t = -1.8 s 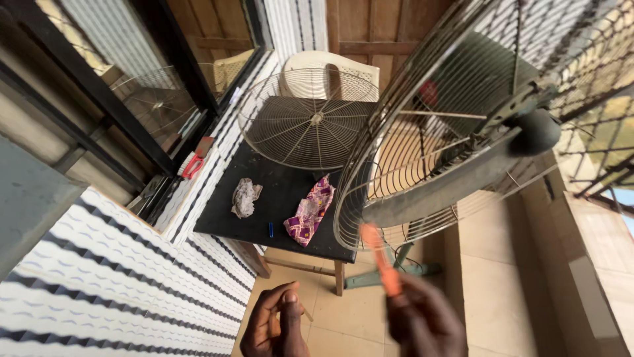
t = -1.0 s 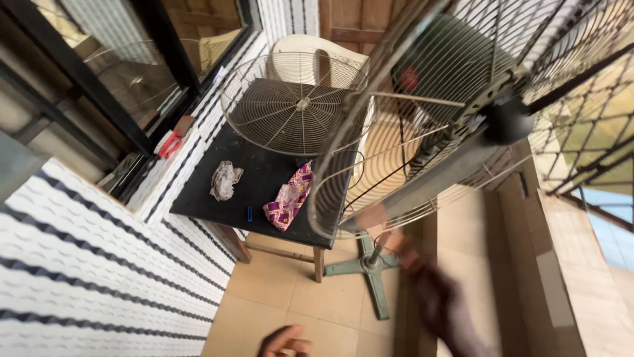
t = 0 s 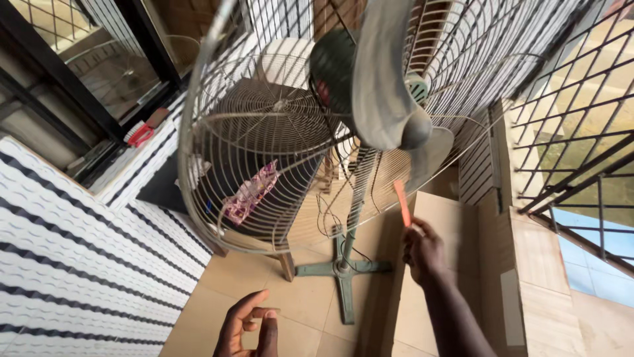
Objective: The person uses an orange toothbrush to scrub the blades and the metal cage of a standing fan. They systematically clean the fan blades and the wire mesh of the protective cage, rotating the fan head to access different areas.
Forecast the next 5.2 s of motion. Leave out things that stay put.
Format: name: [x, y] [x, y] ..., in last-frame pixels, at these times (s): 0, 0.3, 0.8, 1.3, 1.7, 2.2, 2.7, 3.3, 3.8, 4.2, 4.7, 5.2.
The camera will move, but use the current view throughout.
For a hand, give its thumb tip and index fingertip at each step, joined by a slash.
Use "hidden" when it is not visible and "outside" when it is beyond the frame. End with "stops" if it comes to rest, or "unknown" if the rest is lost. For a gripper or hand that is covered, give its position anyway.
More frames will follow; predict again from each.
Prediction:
orange toothbrush: [403, 205] [422, 182] [326, 263] [344, 218] [375, 171] [262, 221] [355, 187] [261, 235] [294, 245] [236, 219] [275, 190] [270, 177]
green standing fan with wire cage: [371, 114] [380, 115] [391, 102] [380, 112] [374, 109] [377, 120] [377, 115] [380, 118] [379, 118] [377, 114] [385, 117] [383, 117]
left hand: [273, 315]/[259, 298] [255, 281]/[222, 266] [251, 260]/[241, 254] [228, 258]/[220, 253] [218, 256]/[213, 253] [215, 249]/[211, 246] [209, 251]/[204, 245] [208, 245]/[205, 241] [207, 239]/[204, 238] [203, 237]/[197, 232] stops
right hand: [411, 229]/[411, 216] [417, 221]/[417, 205] [353, 276]/[344, 265] [357, 244]/[353, 230] [368, 207]/[368, 191] [291, 231]/[292, 220] [355, 189]/[345, 199] [280, 244]/[277, 246] [310, 261]/[303, 256] [271, 233]/[266, 232] [295, 215]/[291, 209] [283, 210]/[277, 210]

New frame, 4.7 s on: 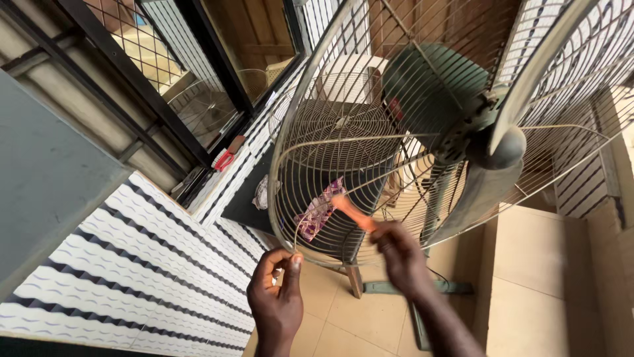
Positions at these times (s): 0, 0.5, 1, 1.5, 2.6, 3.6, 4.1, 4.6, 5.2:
orange toothbrush: [357, 215] [351, 203] [351, 192] [346, 239] [361, 176] [306, 262] [329, 275] [318, 284] [296, 257]
green standing fan with wire cage: [464, 137] [462, 137] [460, 136] [461, 137] [459, 139] [460, 143] [459, 140] [448, 133] [449, 133]
left hand: [298, 259]/[294, 255] [300, 261]/[294, 258] [299, 261]/[296, 258] [305, 261]/[299, 259] [299, 264]/[294, 261] [290, 259]/[287, 256] [274, 266]/[269, 254] [277, 254]/[268, 244] [279, 250]/[276, 249]
right hand: [378, 237]/[373, 232] [367, 233]/[360, 234] [368, 215]/[360, 206] [365, 257]/[356, 254] [360, 217]/[362, 193] [319, 286]/[308, 268] [334, 304]/[327, 291] [329, 312]/[319, 302] [312, 307]/[300, 289]

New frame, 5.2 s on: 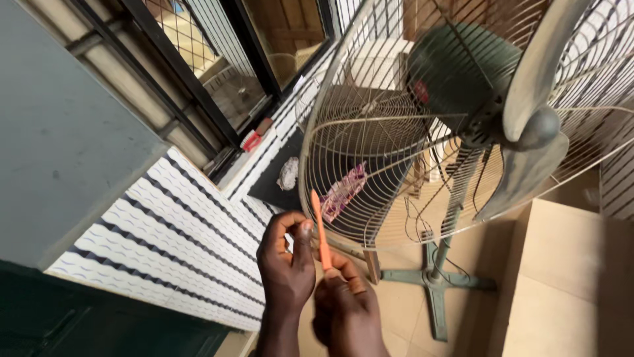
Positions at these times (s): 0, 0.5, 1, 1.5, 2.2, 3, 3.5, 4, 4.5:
orange toothbrush: [322, 233] [328, 234] [326, 226] [453, 174] [355, 213] [484, 158] [477, 151] [484, 127] [458, 147]
green standing fan with wire cage: [487, 121] [490, 127] [494, 123] [494, 123] [498, 129] [504, 132] stops
left hand: [307, 224]/[304, 222] [313, 227]/[310, 223] [316, 231]/[313, 228] [323, 234]/[317, 226] [325, 234]/[319, 229] [328, 234]/[320, 230] [326, 225]/[319, 220] [322, 227]/[317, 221] [325, 222]/[320, 217]
right hand: [335, 281]/[324, 264] [347, 283]/[335, 276] [342, 276]/[329, 278] [425, 208]/[414, 209] [376, 227]/[365, 225] [462, 179]/[457, 171] [462, 177]/[453, 176] [467, 155]/[454, 154] [434, 186]/[413, 188]

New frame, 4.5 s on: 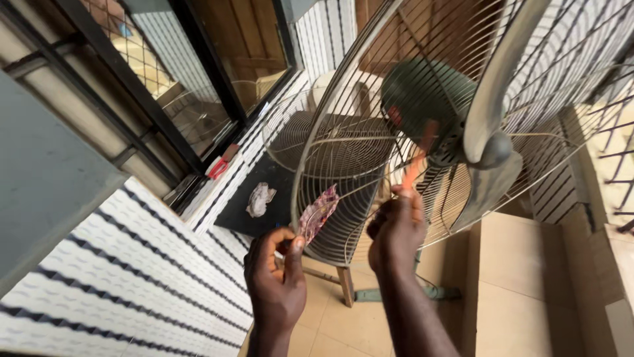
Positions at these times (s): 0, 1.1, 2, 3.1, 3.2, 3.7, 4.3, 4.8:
orange toothbrush: [417, 161] [391, 147] [349, 158] [398, 121] [426, 162] [416, 159] [323, 120] [332, 113]
green standing fan with wire cage: [456, 141] [458, 146] [452, 142] [460, 147] [457, 146] [450, 144] [444, 145] [455, 146]
left hand: [300, 241]/[295, 236] [296, 236]/[292, 232] [291, 234]/[286, 230] [295, 239]/[288, 236] [293, 236]/[285, 234] [286, 235]/[282, 233] [280, 240]/[274, 234] [271, 181]/[264, 173]
right hand: [400, 198]/[382, 201] [385, 181]/[370, 185] [349, 192]/[330, 205] [387, 156]/[377, 156] [416, 170]/[405, 166] [412, 168]/[396, 168] [330, 166]/[314, 175] [349, 150]/[334, 164]

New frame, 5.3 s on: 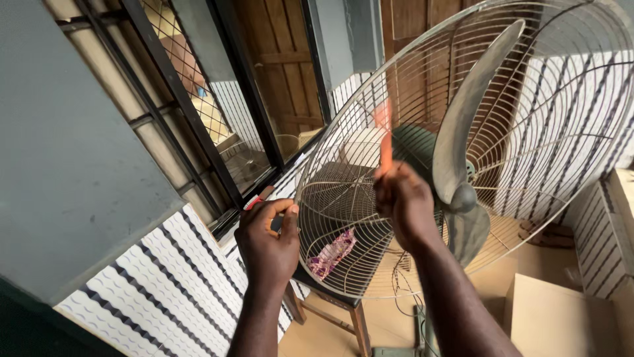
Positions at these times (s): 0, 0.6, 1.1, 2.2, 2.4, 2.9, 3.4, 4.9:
orange toothbrush: [385, 144] [413, 109] [349, 141] [371, 135] [362, 135] [358, 140] [348, 145] [432, 225]
green standing fan with wire cage: [444, 186] [442, 181] [439, 179] [431, 183] [426, 179] [424, 184] [421, 179] [415, 191]
right hand: [391, 177]/[383, 178] [421, 149]/[406, 144] [361, 155]/[352, 169] [353, 168]/[340, 167] [353, 162]/[343, 162] [368, 167]/[358, 169] [348, 183]/[339, 187] [421, 251]/[412, 247]

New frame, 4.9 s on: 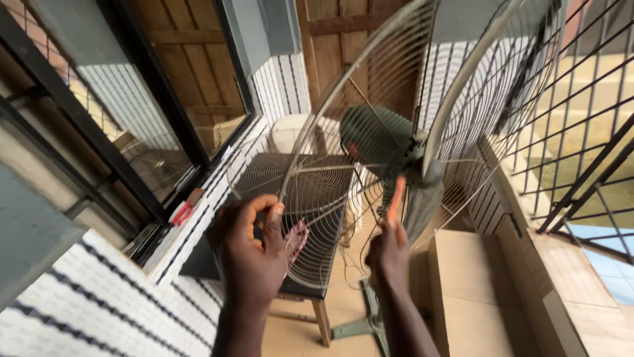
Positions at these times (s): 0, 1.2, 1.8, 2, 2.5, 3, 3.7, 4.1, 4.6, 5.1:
orange toothbrush: [395, 201] [545, 170] [546, 139] [530, 112] [475, 103] [466, 77] [476, 68] [473, 30] [492, 3] outside
green standing fan with wire cage: [406, 164] [466, 78] outside outside outside outside outside outside outside outside
left hand: [280, 207]/[273, 202] [482, 124]/[477, 107] outside outside outside [583, 12]/outside [594, 0]/outside [602, 6]/outside [594, 15]/[571, 0] [586, 16]/outside
right hand: [389, 227]/[379, 225] [543, 200]/[529, 193] [580, 163]/[556, 159] [568, 130]/[540, 126] [484, 117]/[470, 114] [491, 104]/[476, 102] [485, 85]/[475, 82] [485, 53]/[476, 52] [509, 17]/[490, 23] outside

